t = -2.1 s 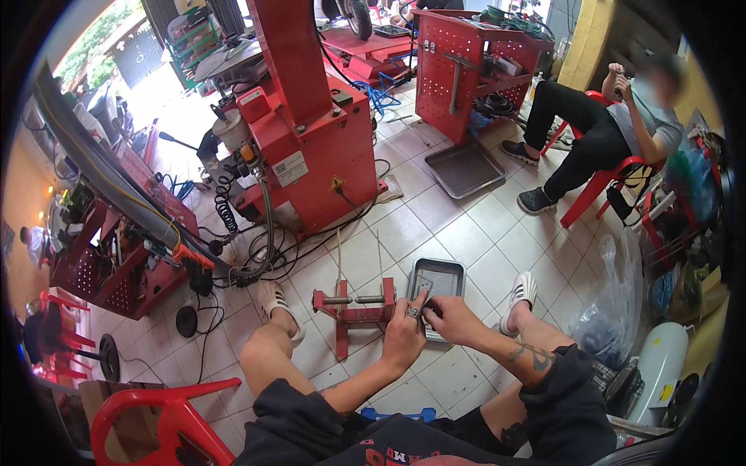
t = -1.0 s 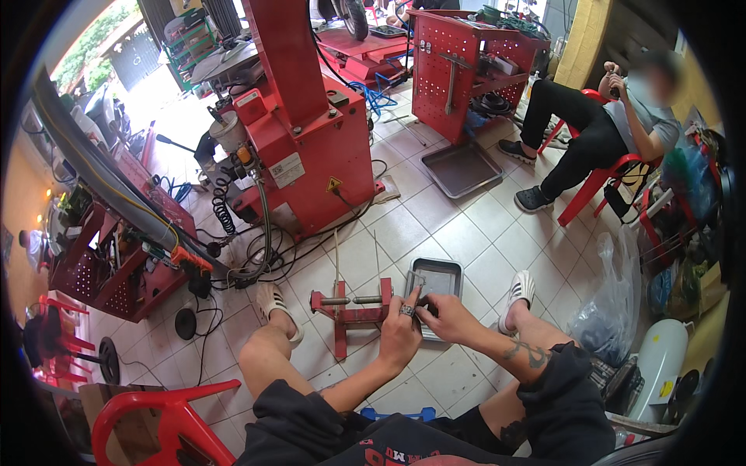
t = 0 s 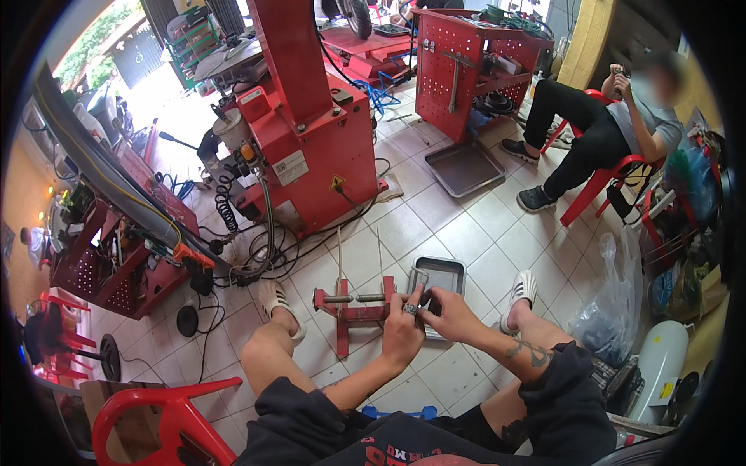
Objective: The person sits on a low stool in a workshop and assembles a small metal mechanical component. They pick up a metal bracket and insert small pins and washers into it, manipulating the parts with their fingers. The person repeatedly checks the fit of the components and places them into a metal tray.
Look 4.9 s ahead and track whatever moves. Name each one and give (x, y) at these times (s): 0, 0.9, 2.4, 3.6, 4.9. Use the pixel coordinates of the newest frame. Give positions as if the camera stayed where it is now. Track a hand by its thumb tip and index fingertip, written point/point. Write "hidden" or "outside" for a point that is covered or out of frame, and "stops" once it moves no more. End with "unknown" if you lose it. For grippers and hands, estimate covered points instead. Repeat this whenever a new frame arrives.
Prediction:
metal bracket assembly: (417, 294) (418, 293) (413, 294) (412, 296) (377, 277)
left hand: (417, 313)/(421, 285) (417, 315)/(419, 287) (418, 307)/(414, 287) (423, 314)/(409, 285) (389, 286)/(372, 265)
right hand: (421, 310)/(428, 308) (420, 307)/(421, 311) (423, 299)/(423, 297) (424, 302)/(422, 293) (449, 293)/(458, 291)

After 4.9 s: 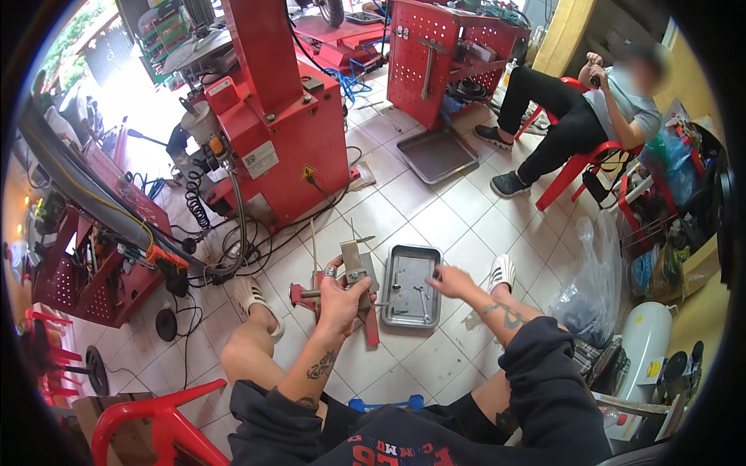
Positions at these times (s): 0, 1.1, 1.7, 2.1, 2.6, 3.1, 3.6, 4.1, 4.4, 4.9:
metal bracket assembly: (356, 269) (352, 269) (363, 266) (355, 268) (369, 268) (384, 277) (386, 278) (385, 283) (374, 281) (395, 286)
silver ring wrench: (422, 301) hidden (434, 302) (437, 251) (429, 249) (409, 286) (413, 291) (407, 291) (399, 296) (418, 278)
left hand: (369, 278)/(349, 257) (366, 281)/(347, 260) (371, 279)/(351, 258) (373, 277)/(354, 256) (383, 282)/(362, 259) (394, 294)/(377, 262) (396, 297)/(379, 264) (394, 300)/(377, 270) (384, 297)/(367, 266) (403, 307)/(388, 277)
right hand: (428, 281)/(437, 279) (420, 312)/(422, 304) (425, 305)/(428, 309) (442, 249)/(445, 258) (439, 265)/(427, 273) (420, 290)/(420, 303) (425, 292)/(428, 304) (418, 291)/(424, 297) (407, 298)/(411, 312) (411, 286)/(420, 305)

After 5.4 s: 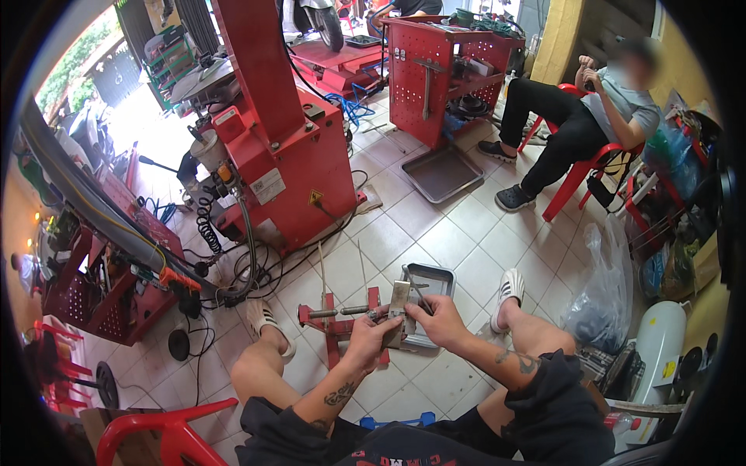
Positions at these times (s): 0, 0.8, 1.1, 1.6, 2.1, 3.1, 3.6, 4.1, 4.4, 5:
silver ring wrench: (418, 294) (425, 289) (410, 311) (396, 318) (395, 312) (399, 299) (399, 300) (399, 303) (398, 300) (405, 286)
left hand: (398, 317)/(400, 308) (382, 308)/(391, 310) (391, 313)/(397, 319) (388, 315)/(392, 317) (388, 313)/(394, 318) (389, 311)/(389, 310) (386, 309)/(387, 305) (384, 310)/(387, 306) (384, 309)/(388, 304) (393, 309)/(391, 294)
right hand: (407, 305)/(409, 313) (426, 292)/(416, 295) (405, 317)/(403, 306) (405, 324)/(398, 315) (401, 318)/(408, 316) (400, 311)/(404, 311) (396, 308)/(402, 303) (397, 314)/(399, 303) (396, 314)/(397, 303) (407, 295)/(408, 294)

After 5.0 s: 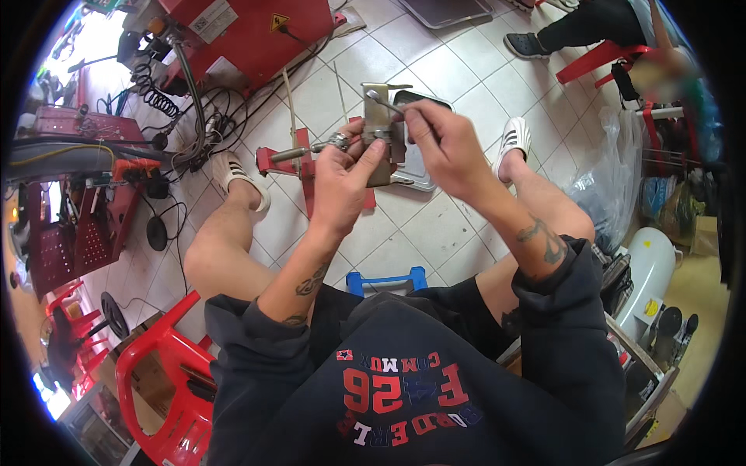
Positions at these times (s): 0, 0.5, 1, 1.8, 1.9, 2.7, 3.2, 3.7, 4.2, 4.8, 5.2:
metal bracket assembly: (379, 130) (374, 135) (375, 143) (380, 152) (381, 153) (384, 152) (394, 160) (367, 145) (361, 135) (402, 163) (394, 163)
silver ring wrench: (399, 111) (415, 137) (417, 107) (406, 121) (407, 122) (411, 156) (416, 158) (389, 156) (396, 141) (430, 152) (418, 159)
left hand: (381, 143)/(378, 122) (386, 154)/(369, 126) (405, 165)/(372, 129) (396, 164)/(377, 138) (396, 164)/(377, 140) (399, 165)/(380, 141) (407, 176)/(387, 148) (386, 162)/(363, 135) (386, 154)/(357, 127) (409, 194)/(396, 150) (401, 190)/(389, 151)
right hand: (403, 124)/(403, 122) (415, 146)/(418, 132) (417, 124)/(418, 122) (396, 140)/(398, 156) (396, 140)/(397, 157) (419, 164)/(425, 160) (427, 153)/(451, 152) (394, 161)/(412, 169) (409, 151)/(418, 154) (442, 151)/(455, 150) (428, 157)/(446, 155)

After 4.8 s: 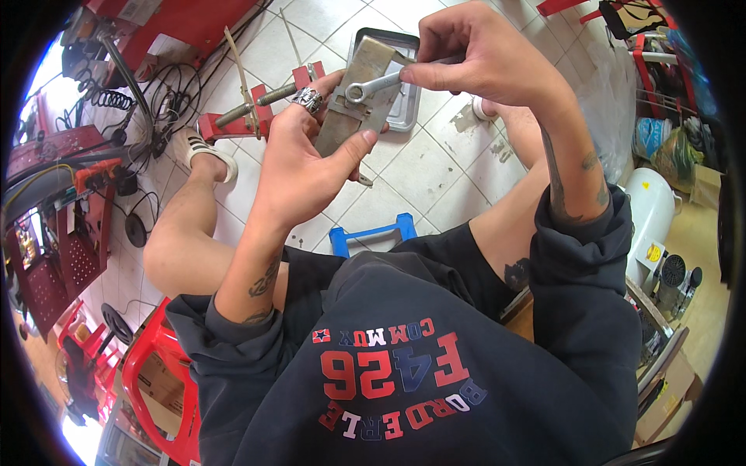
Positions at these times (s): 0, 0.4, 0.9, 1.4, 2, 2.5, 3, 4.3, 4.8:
metal bracket assembly: (359, 97) (350, 99) (309, 85) (313, 78) (344, 95) (336, 94) (288, 74) (273, 86) (271, 90)
silver ring wrench: (396, 78) (381, 90) (345, 98) (362, 81) (385, 90) (372, 93) (412, 10) (349, 91) (349, 91)
left hand: (373, 134)/(351, 81) (363, 131)/(344, 85) (332, 107)/(307, 70) (342, 103)/(308, 63) (359, 130)/(341, 76) (344, 128)/(328, 78) (299, 80)/(284, 61) (293, 82)/(293, 76) (282, 82)/(287, 79)
right hand: (410, 74)/(430, 72) (393, 84)/(419, 81) (358, 102)/(369, 118) (376, 80)/(379, 96) (397, 91)/(411, 92) (378, 93)/(411, 102) (415, 17)/(423, 40) (383, 79)/(390, 73) (388, 85)/(392, 79)

